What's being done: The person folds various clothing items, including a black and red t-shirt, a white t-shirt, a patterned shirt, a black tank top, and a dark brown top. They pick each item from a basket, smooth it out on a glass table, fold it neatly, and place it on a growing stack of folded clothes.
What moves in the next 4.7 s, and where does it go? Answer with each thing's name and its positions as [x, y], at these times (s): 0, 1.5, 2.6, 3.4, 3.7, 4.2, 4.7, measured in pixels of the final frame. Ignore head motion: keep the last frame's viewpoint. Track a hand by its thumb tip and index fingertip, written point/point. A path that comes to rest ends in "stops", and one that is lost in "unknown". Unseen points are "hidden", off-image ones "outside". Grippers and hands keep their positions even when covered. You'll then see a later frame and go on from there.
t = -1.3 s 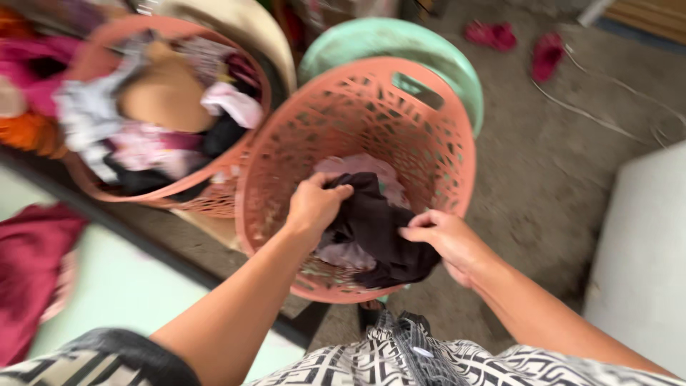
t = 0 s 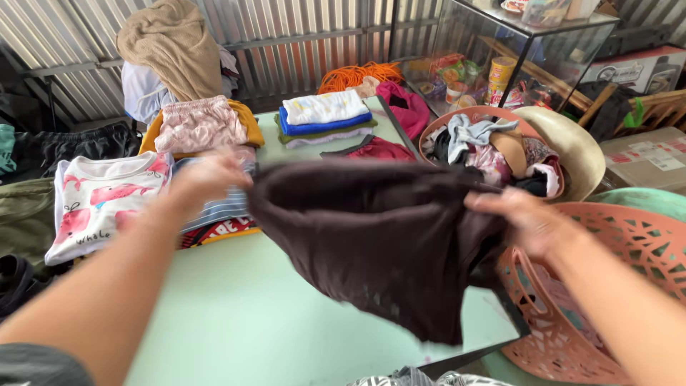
black lace sleeveless top: [375, 236] [395, 267] [358, 223] [376, 212] [338, 198] [372, 236] [358, 246]
left hand: [253, 180]/[250, 171] [369, 211]/[380, 220] [247, 180]/[249, 174] [309, 111]/[324, 126] [241, 91]/[252, 82] [281, 192]/[283, 203] [297, 195]/[314, 197]
right hand: [473, 201]/[461, 199] [467, 218]/[465, 213] [437, 155]/[428, 160] [428, 161]/[418, 157] [419, 200]/[416, 181] [430, 161]/[411, 173] [403, 215]/[389, 210]

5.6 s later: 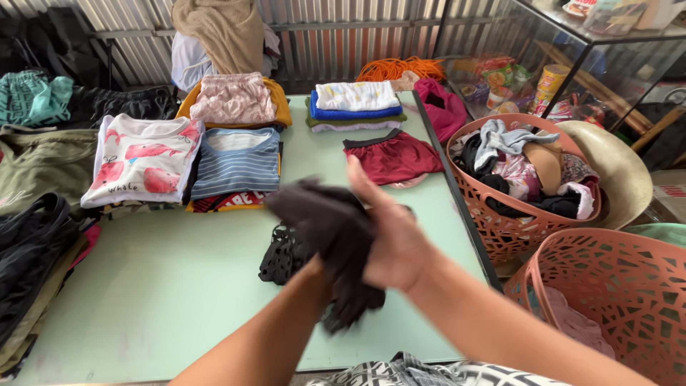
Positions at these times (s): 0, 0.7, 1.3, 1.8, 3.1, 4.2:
black lace sleeveless top: [325, 241] [356, 199] [363, 264] [282, 292] [156, 267] [279, 278]
left hand: [379, 233]/[385, 236] [163, 107]/[170, 115] [287, 268]/[299, 256] [231, 236]/[184, 203] outside [348, 333]/[350, 312]
right hand: [365, 175]/[316, 192] [548, 149]/[539, 157] [350, 305]/[343, 298] [264, 275]/[250, 290] [205, 31]/[209, 25] [376, 190]/[380, 175]

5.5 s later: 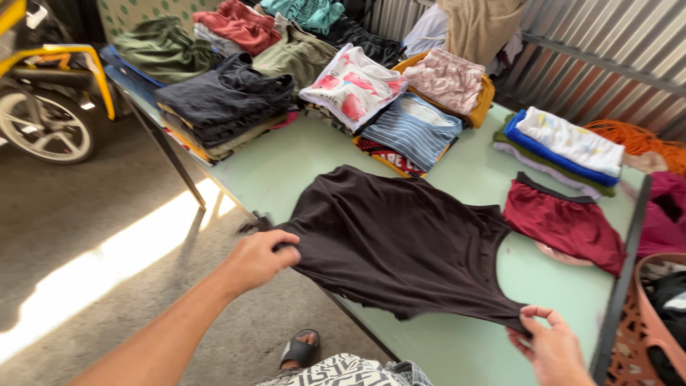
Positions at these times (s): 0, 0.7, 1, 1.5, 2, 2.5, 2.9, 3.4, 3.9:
black lace sleeveless top: [391, 244] [405, 215] [424, 308] [404, 273] [471, 160] [419, 254] [415, 277] [414, 285] [414, 294]
left hand: [292, 256]/[293, 240] [298, 84]/[307, 102] [352, 208]/[352, 225] [374, 146]/[373, 160] [382, 77]/[370, 80] [307, 235]/[301, 227] [303, 244]/[293, 242] [364, 185]/[369, 168] [362, 189]/[359, 178]
right hand: [523, 317]/[526, 313] [664, 304]/[644, 292] [575, 330]/[568, 332] [621, 309]/[632, 322] outside outside outside [548, 312]/[572, 308] [545, 314]/[554, 310]

